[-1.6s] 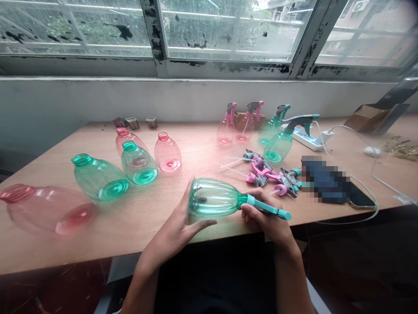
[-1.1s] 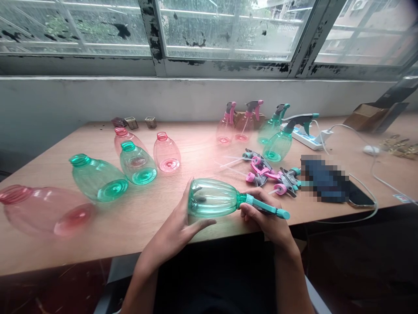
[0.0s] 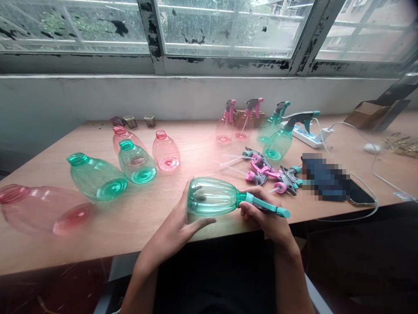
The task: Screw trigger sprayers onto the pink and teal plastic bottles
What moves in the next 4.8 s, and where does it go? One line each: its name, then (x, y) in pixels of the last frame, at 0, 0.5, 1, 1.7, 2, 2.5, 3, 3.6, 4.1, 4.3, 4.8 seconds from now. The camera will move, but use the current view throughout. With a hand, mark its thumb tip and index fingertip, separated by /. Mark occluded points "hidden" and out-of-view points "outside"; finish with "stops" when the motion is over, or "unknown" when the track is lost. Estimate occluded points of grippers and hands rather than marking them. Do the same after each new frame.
left hand: (216, 214)/(194, 175) (216, 215)/(194, 175) (216, 214)/(194, 175) (216, 215)/(194, 176) (215, 214)/(194, 175) (217, 214)/(196, 174) (217, 214)/(195, 174) (216, 214)/(200, 181) (216, 214)/(199, 179) (215, 213)/(200, 179) (217, 214)/(195, 175)

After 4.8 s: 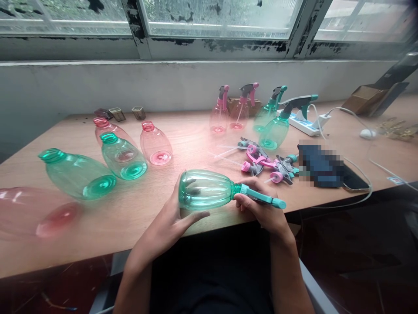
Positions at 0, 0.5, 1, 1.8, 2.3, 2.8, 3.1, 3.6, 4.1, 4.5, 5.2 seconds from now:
left hand: (209, 209)/(186, 169) (208, 211)/(191, 173) (206, 211)/(183, 169) (207, 209)/(201, 179) (206, 209)/(202, 181) (206, 208)/(200, 180) (206, 209)/(201, 186) (204, 209)/(200, 193) (209, 207)/(204, 185) stops

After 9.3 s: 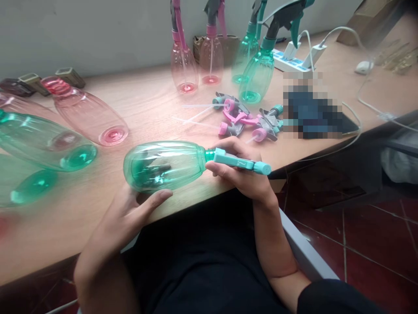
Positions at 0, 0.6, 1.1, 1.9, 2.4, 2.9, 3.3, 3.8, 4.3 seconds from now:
left hand: (172, 186)/(169, 168) (173, 183)/(159, 158) (172, 186)/(168, 167) (158, 187)/(163, 164) (159, 191)/(161, 168) (167, 190)/(160, 162) (155, 188)/(155, 155) (156, 183)/(147, 147) (157, 185)/(155, 153)

